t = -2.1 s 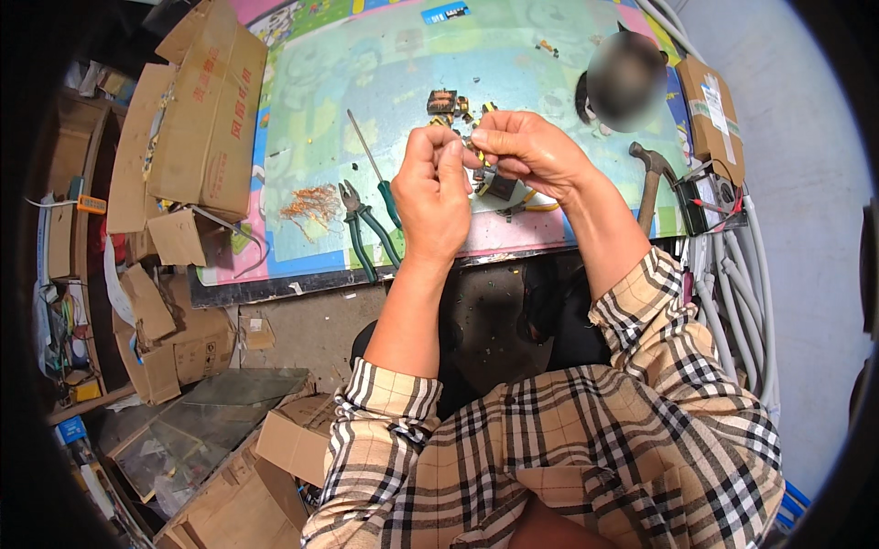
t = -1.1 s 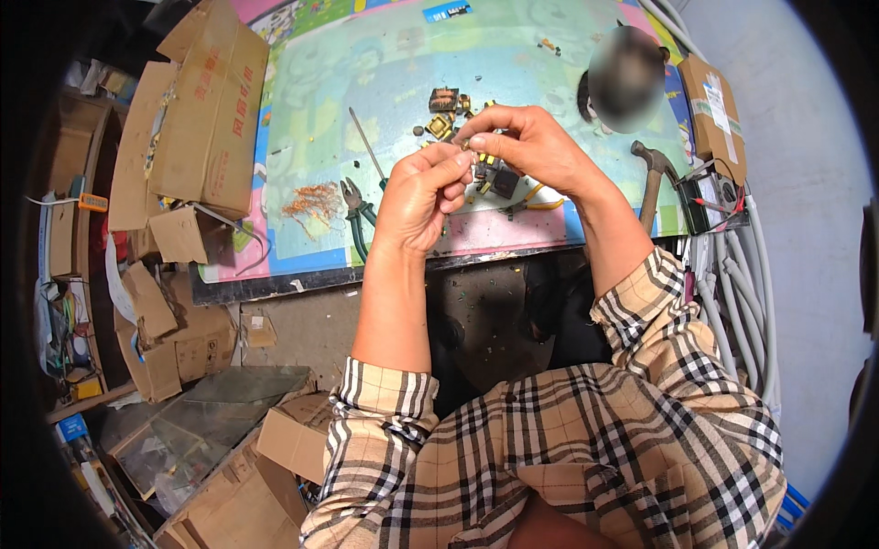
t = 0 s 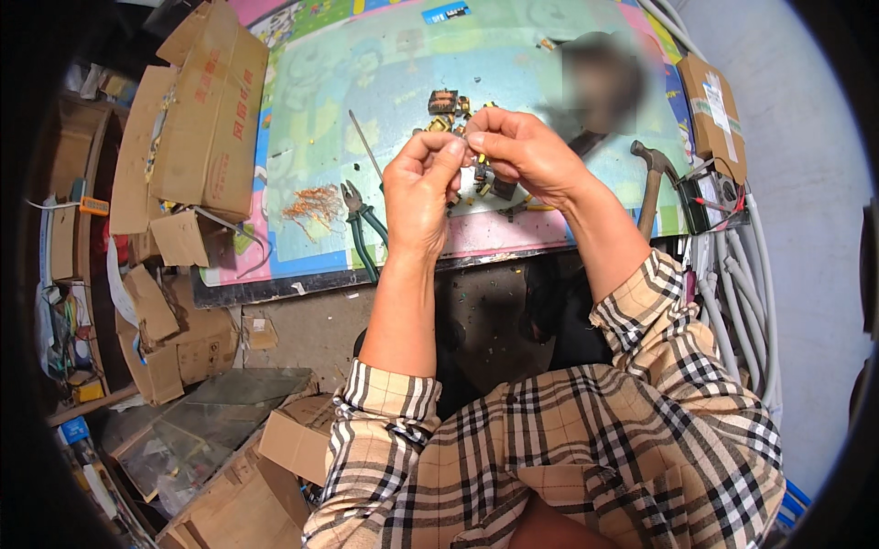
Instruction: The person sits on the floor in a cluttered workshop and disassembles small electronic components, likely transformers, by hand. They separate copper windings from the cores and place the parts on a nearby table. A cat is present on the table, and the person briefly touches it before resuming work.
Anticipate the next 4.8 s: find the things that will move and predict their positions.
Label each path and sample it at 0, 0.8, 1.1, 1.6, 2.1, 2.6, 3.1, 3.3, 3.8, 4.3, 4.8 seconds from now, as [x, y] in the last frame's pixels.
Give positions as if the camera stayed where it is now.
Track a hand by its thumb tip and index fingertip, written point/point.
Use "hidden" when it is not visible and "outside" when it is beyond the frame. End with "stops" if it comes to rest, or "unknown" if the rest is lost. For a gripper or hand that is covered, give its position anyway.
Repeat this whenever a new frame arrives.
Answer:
small copper-wound ring core: [463, 140] [458, 140] [458, 146] [447, 149] [458, 149] [467, 147] [479, 143] [483, 142] [484, 143] [471, 142] [472, 139]
left hand: [462, 143]/[458, 145] [455, 146]/[453, 139] [444, 147]/[441, 143] [435, 150]/[436, 148] [448, 150]/[448, 142] [460, 150]/[458, 143] [471, 150]/[472, 139] [474, 148]/[476, 138] [478, 148]/[478, 139] [458, 143]/[468, 145] [467, 143]/[468, 138]
right hand: [472, 137]/[470, 147] [469, 134]/[466, 138] [469, 144]/[469, 142] [478, 156]/[475, 156] [471, 156]/[474, 156] [501, 132]/[507, 135] [501, 127]/[492, 125] [499, 140]/[498, 141] [500, 133]/[500, 131] [512, 120]/[514, 133] [512, 123]/[508, 139]

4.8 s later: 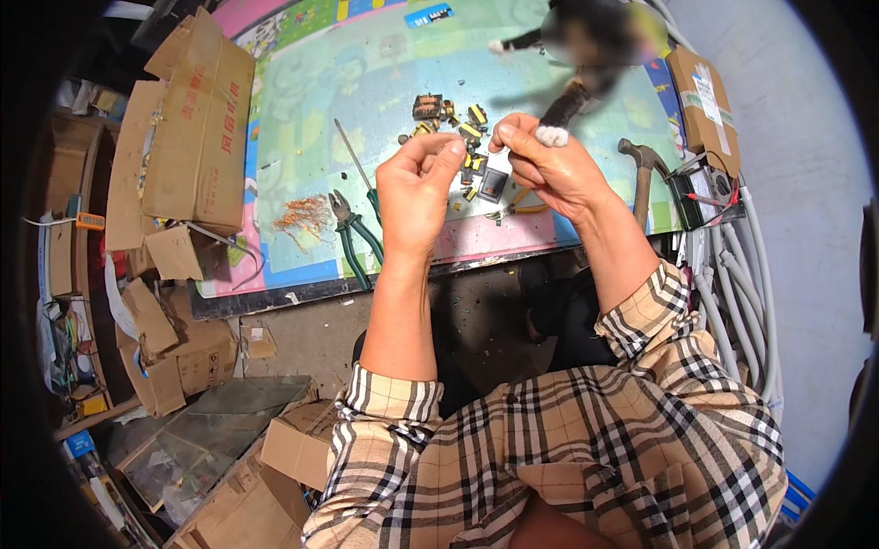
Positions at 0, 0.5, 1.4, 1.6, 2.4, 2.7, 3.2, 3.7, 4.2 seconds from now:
small copper-wound ring core: [463, 143] [473, 143] [466, 149] [470, 147] [463, 148] [445, 146] [457, 140] [455, 141] [483, 146]
left hand: [459, 147]/[459, 142] [461, 145]/[463, 138] [457, 149]/[456, 144] [460, 149]/[459, 144] [454, 150]/[455, 148] [434, 141]/[439, 139] [449, 138]/[451, 139] [444, 137]/[446, 139] [479, 150]/[478, 144]
right hand: [503, 126]/[499, 141] [492, 139]/[487, 146] [492, 157]/[496, 153] [493, 153]/[492, 150] [487, 161]/[489, 157] [490, 154]/[493, 151] [479, 150]/[480, 152] [480, 161]/[479, 151] [507, 115]/[506, 125]

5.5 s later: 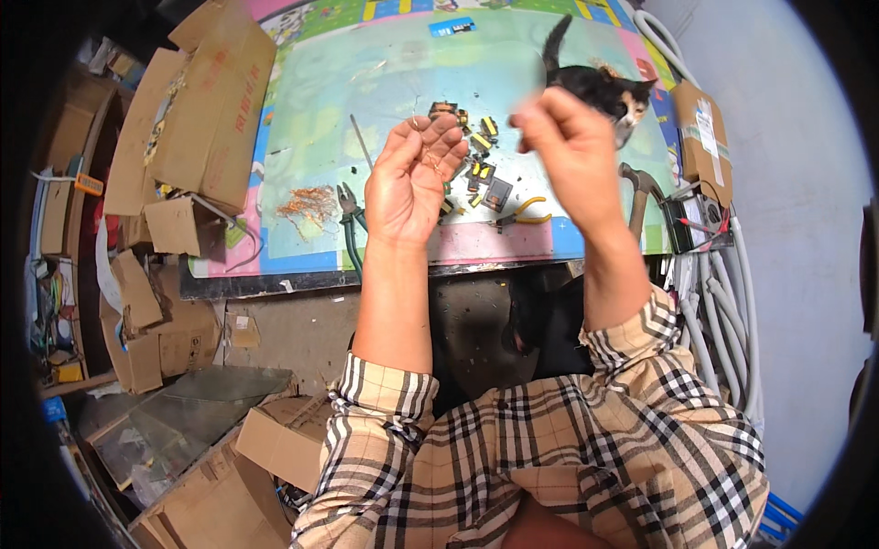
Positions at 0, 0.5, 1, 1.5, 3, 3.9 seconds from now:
small copper-wound ring core: hidden hidden [443, 160] [464, 142] [475, 138] [457, 156]
thin copper wire strand: [429, 154] [355, 140] [392, 143] [402, 139] [410, 139] [398, 138]
left hand: [410, 130]/[421, 121] [376, 135]/[377, 129] [435, 140]/[440, 155] [442, 139]/[448, 147] [447, 146]/[451, 159] [426, 142]/[427, 154]
right hand: [523, 109]/[518, 121] [430, 199]/[441, 184] [454, 163]/[460, 156] [473, 136]/[472, 161] [483, 137]/[478, 153] [467, 146]/[461, 169]

